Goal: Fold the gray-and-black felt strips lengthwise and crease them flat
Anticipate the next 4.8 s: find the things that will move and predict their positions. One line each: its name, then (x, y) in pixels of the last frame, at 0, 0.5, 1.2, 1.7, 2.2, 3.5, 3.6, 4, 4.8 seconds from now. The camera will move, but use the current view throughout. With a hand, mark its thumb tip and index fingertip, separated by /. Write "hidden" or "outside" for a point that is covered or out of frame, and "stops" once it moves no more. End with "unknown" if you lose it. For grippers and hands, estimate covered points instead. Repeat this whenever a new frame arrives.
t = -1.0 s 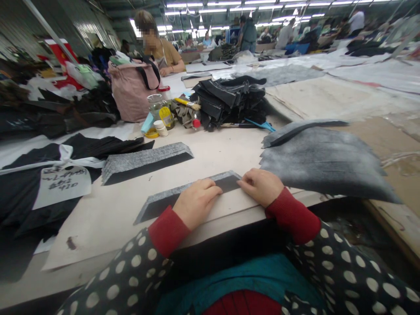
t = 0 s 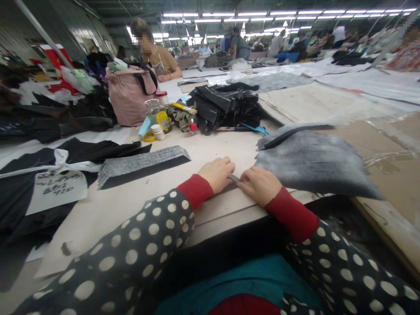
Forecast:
black felt strip with gray edge: (213, 193) (203, 196) (199, 196) (198, 198) (194, 200) (194, 201) (194, 198) (208, 185) (219, 172)
left hand: (233, 180)/(232, 174) (229, 177)/(232, 176) (226, 175)/(232, 175) (222, 175)/(231, 178) (219, 176)/(227, 182) (226, 175)/(225, 178) (226, 173)/(224, 177) (222, 176)/(225, 173) (220, 163)/(225, 162)
right hand: (238, 183)/(242, 182) (239, 183)/(241, 182) (240, 183)/(235, 180) (242, 182)/(233, 180) (241, 186)/(235, 185) (231, 178)/(233, 183) (232, 176)/(235, 181) (244, 162)/(240, 158) (233, 163)/(228, 161)

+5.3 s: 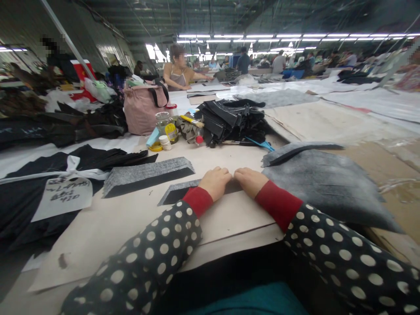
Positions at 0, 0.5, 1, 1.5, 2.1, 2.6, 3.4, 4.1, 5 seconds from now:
black felt strip with gray edge: (190, 186) (217, 189) (212, 190) (209, 190) (201, 191) (197, 194) (207, 197) (224, 235) (220, 236)
left hand: (225, 181)/(230, 183) (213, 183)/(220, 181) (207, 184)/(215, 183) (201, 186)/(209, 187) (191, 188)/(199, 188) (178, 191)/(186, 187) (180, 197)/(183, 180) (190, 193)/(194, 182) (184, 189)/(193, 188)
right hand: (237, 180)/(235, 182) (231, 182)/(228, 180) (221, 187)/(224, 187) (216, 187)/(215, 188) (207, 189)/(205, 190) (202, 190)/(193, 187) (217, 203)/(211, 194) (199, 191)/(196, 186) (201, 188)/(195, 189)

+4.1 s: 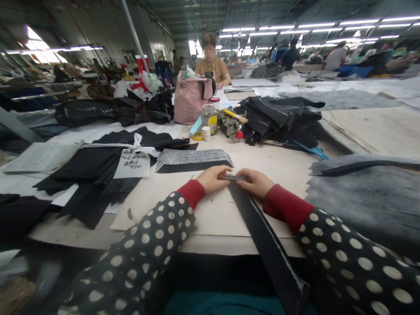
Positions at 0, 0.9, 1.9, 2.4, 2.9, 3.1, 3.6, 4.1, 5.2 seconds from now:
black felt strip with gray edge: (261, 232) (256, 232) (254, 237) (251, 240) (261, 239) (268, 206) (256, 193) (263, 192) (246, 194)
left hand: (230, 184)/(234, 174) (224, 178)/(231, 180) (232, 182)/(239, 179) (233, 184)/(238, 186) (235, 183)/(232, 181) (227, 177)/(226, 179) (221, 177)/(221, 179) (217, 179)/(221, 177) (226, 181)/(226, 183)
right hand: (238, 183)/(234, 179) (241, 181)/(233, 181) (247, 179)/(241, 177) (249, 185)/(243, 188) (247, 202)/(249, 193) (246, 190)/(240, 185) (238, 182)/(228, 178) (231, 185)/(224, 180) (227, 184)/(228, 178)

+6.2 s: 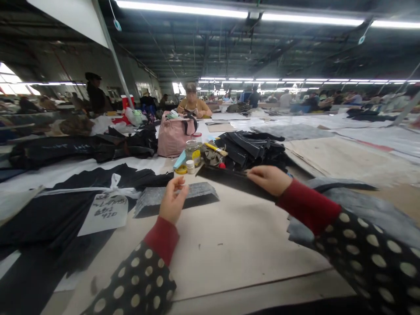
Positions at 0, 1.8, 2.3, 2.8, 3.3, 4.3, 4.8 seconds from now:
smoky gray felt strip with black edge: (333, 184) (306, 147) (227, 224) (217, 236) stops
black felt strip with speckled gray edge: (185, 196) (185, 196) (185, 196) (185, 196) (182, 198) (175, 199) hidden
left hand: (188, 187)/(185, 178) (227, 202)/(231, 200) (203, 204)/(204, 200) (204, 204)/(206, 204) (211, 207)/(208, 202) (196, 194)/(196, 195) unknown
right hand: (249, 174)/(246, 178) (295, 180)/(281, 173) (226, 239)/(226, 235) (219, 191)/(215, 190) (221, 209)/(215, 208) (208, 209)/(207, 206) (203, 213)/(204, 206)

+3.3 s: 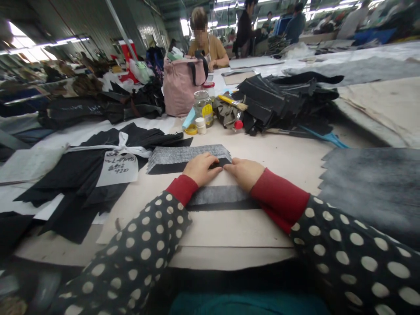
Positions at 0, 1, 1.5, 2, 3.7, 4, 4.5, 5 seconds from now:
black felt strip with speckled gray edge: (188, 158) (179, 161) hidden hidden (233, 266) (226, 232) (226, 223) (227, 219)
left hand: (221, 168)/(218, 164) (204, 155)/(205, 156) unknown
right hand: (232, 172)/(226, 170) (217, 171)/(217, 168) (211, 174)/(213, 167) (216, 168)/(213, 192) (302, 240)/(300, 236) (289, 212)/(296, 209) (277, 208)/(289, 212) (276, 209)/(288, 212)

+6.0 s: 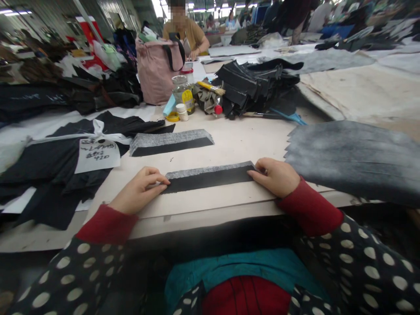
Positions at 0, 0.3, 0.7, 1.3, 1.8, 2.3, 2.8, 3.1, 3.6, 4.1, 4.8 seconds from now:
left hand: (166, 186)/(168, 184) (166, 187)/(168, 184) (166, 188)/(170, 185) (163, 190)/(169, 185) (243, 175)/(248, 176) (252, 178)/(258, 174) (251, 179)/(254, 170) (251, 178)/(253, 169) (252, 177)/(255, 168) (252, 177)/(257, 169) (249, 180)/(258, 173)
right hand: (250, 172)/(260, 176) (250, 172)/(260, 176) (251, 171)/(261, 175) (257, 173)/(259, 162) (262, 180)/(251, 178) (268, 168)/(263, 172) (261, 172)/(260, 173) (264, 173)/(254, 169) (261, 177)/(253, 173) (268, 177)/(259, 174) (278, 183)/(264, 181)

